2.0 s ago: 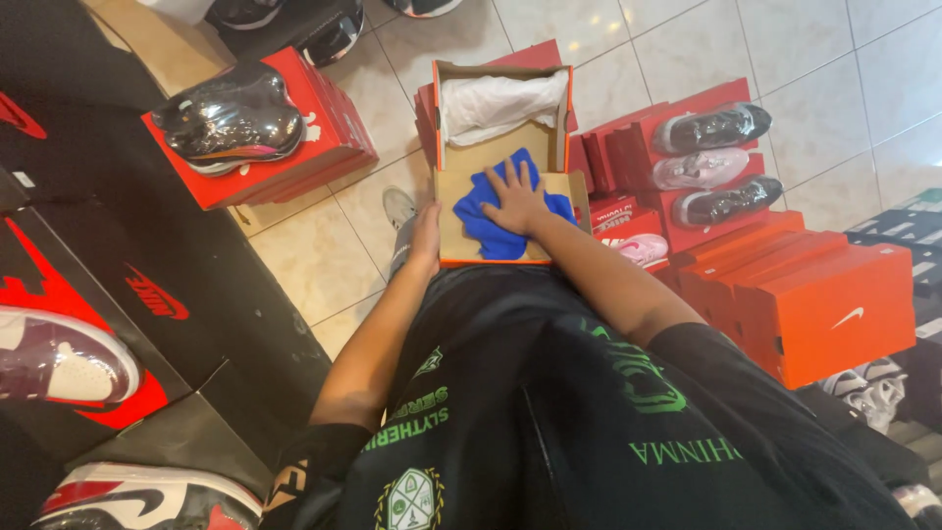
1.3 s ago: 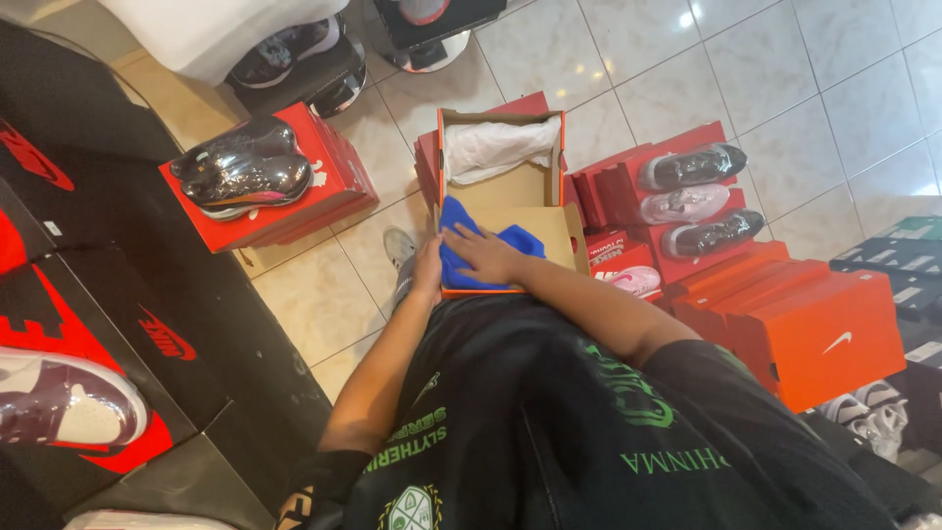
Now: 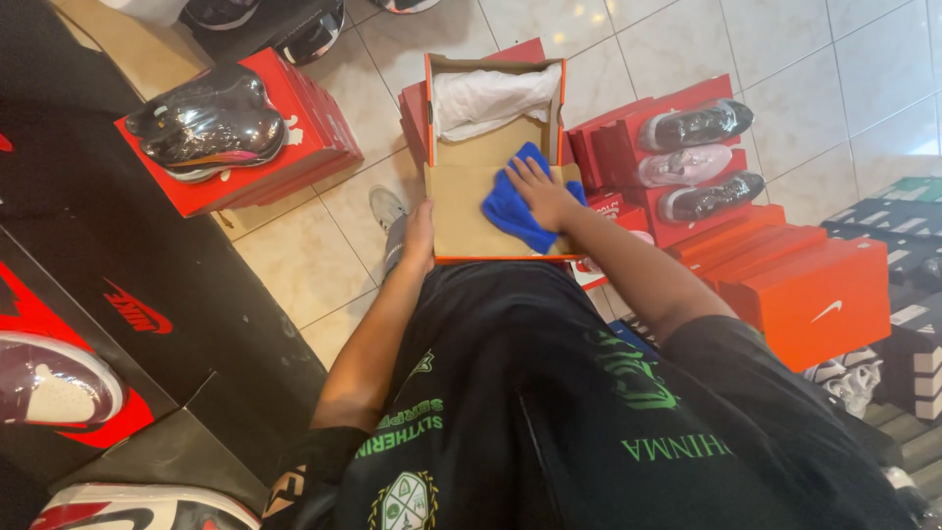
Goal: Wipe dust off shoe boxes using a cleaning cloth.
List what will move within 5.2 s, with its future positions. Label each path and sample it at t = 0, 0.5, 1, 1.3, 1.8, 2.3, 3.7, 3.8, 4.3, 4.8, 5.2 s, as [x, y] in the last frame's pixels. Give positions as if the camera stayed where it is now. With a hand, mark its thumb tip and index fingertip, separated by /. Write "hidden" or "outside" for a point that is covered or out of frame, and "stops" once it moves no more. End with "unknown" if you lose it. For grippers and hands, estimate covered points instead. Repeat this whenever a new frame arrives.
orange Nike shoe box: [496, 159] [499, 159] [502, 157] [503, 157] [503, 154] [499, 155] [504, 154] [500, 150] [502, 147] [510, 142] [496, 135]
blue cleaning cloth: [525, 202] [534, 194] [513, 193] [487, 214] [483, 211] [481, 197] [532, 190] [519, 180] [520, 180] [526, 204] [646, 215]
left hand: [435, 197]/[444, 196] [433, 195]/[443, 197] [436, 195]/[445, 194] [432, 194]/[443, 196] [435, 192]/[444, 196] [436, 194]/[447, 196] [435, 191]/[443, 199] [435, 190]/[444, 197] [434, 188]/[441, 192] [442, 182]/[439, 177] [428, 162]/[437, 168]
right hand: [506, 210]/[501, 169] [530, 196]/[529, 161] [502, 203]/[492, 164] [482, 232]/[454, 200] [470, 233]/[448, 196] [476, 213]/[455, 174] [516, 205]/[518, 162] [500, 194]/[503, 152] [508, 198]/[496, 159] [541, 196]/[526, 179] [621, 195]/[615, 178]

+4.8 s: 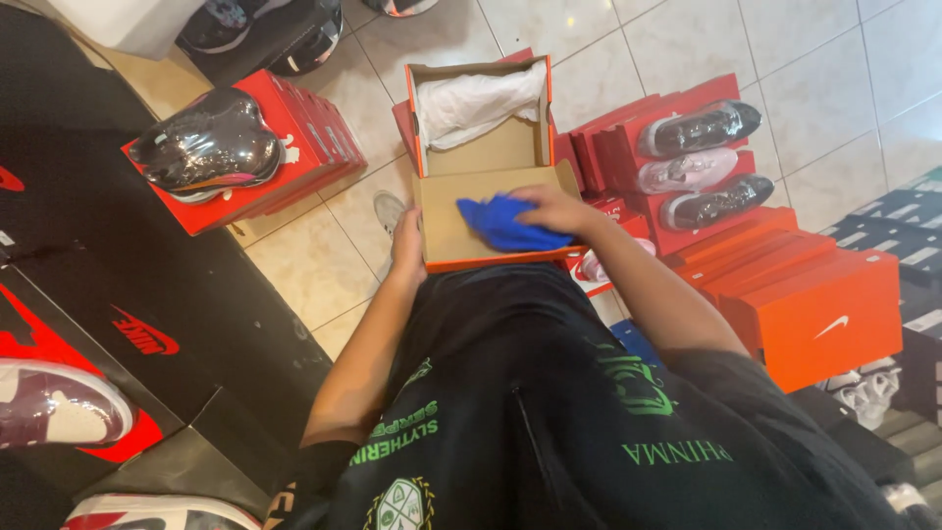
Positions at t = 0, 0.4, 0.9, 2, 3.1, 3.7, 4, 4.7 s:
orange Nike shoe box: [487, 165] [477, 159] [466, 113] [531, 139] [880, 427] [873, 401] [882, 404] [852, 381]
blue cleaning cloth: [508, 224] [634, 231] [509, 193] [495, 203] [800, 459] [808, 443] [799, 434] [805, 459]
left hand: [420, 206]/[420, 201] [409, 187]/[421, 191] [397, 112]/[393, 129] [481, 129]/[491, 97] [831, 391]/[829, 354] [826, 368]/[819, 330] [839, 386]/[833, 345] [654, 250]/[655, 242]
right hand: [522, 217]/[508, 200] [607, 212]/[602, 195] [522, 163]/[519, 167] [526, 175]/[537, 185] [841, 460]/[840, 443] [846, 437]/[843, 420] [823, 435]/[821, 421] [831, 458]/[820, 440]

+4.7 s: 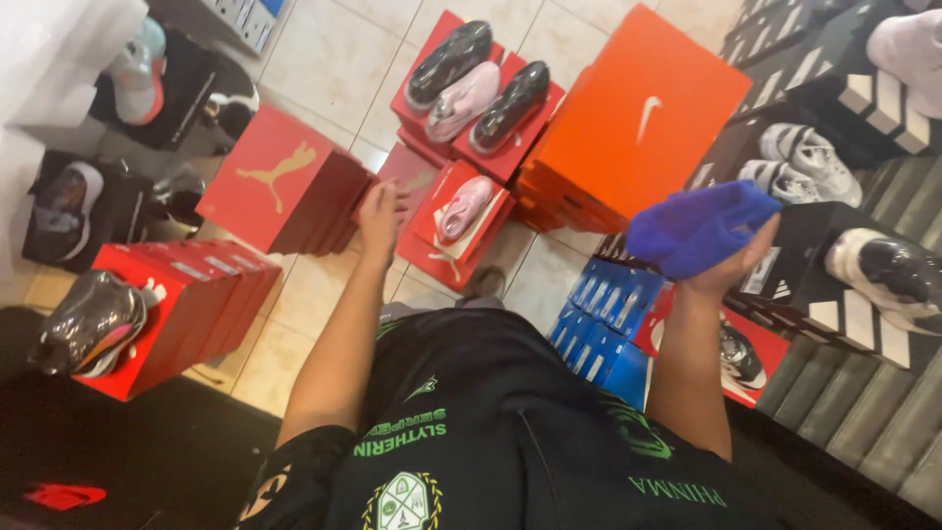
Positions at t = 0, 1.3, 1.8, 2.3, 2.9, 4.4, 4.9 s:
blue cleaning cloth: [699, 228] [342, 213] [370, 186] [372, 193] [349, 205] [243, 104] [229, 151]
red Puma shoe box: [408, 177] [408, 177] [358, 202] [359, 215] [335, 229] [196, 145] [213, 151]
left hand: [392, 186]/[398, 179] [342, 250]/[344, 249] [347, 229]/[355, 237] [349, 243]/[353, 243] [329, 258]/[333, 268] [180, 177]/[197, 183] [183, 180]/[198, 185]
right hand: [718, 203]/[689, 197] [342, 196]/[346, 197] [365, 175]/[376, 173] [360, 182]/[378, 175] [331, 199]/[345, 193] [238, 91]/[238, 83] [219, 165]/[207, 138]

